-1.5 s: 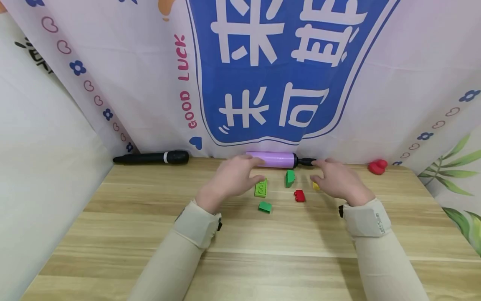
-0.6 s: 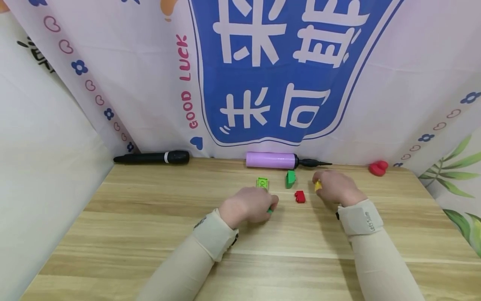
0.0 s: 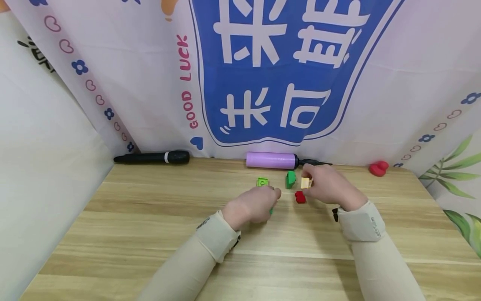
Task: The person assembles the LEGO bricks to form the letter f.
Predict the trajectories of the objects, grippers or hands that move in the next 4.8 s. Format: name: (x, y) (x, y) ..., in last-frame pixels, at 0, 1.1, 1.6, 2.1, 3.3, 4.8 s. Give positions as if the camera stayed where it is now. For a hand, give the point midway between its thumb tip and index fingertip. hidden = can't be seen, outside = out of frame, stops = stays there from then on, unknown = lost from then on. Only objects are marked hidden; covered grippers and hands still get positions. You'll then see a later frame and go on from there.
yellow brick: (306, 182) (280, 193) (275, 200) stops
left hand: (265, 206) (263, 205) (260, 205) (260, 206) (262, 206) (254, 189)
right hand: (296, 186) (275, 191) (269, 201) (265, 201) (265, 200) (266, 205)

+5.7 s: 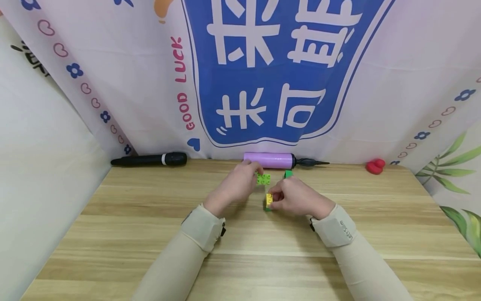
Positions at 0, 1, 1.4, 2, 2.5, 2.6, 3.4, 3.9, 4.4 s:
lime green flat brick: (263, 179) (277, 190) (274, 194) (273, 196) stops
red brick: hidden hidden hidden hidden hidden hidden (297, 196) (293, 187) (274, 191)
left hand: (251, 175) (263, 191) (260, 195) stops
right hand: (263, 205) (269, 193) (267, 199) (266, 200) (265, 201) (265, 201) (288, 191) (283, 190) (265, 192)

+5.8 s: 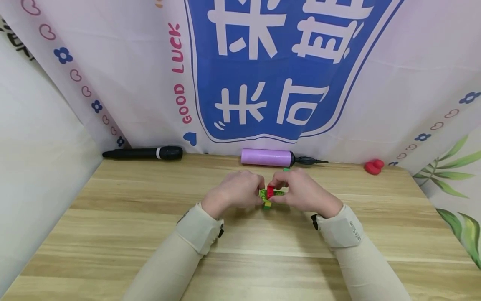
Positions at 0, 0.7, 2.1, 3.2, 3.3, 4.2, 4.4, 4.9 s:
large green brick: (286, 170) (286, 170) (287, 175) (280, 181) (281, 178) (278, 186) stops
right hand: (263, 196) (264, 196) (277, 176) (269, 181) (270, 179) (268, 188) stops

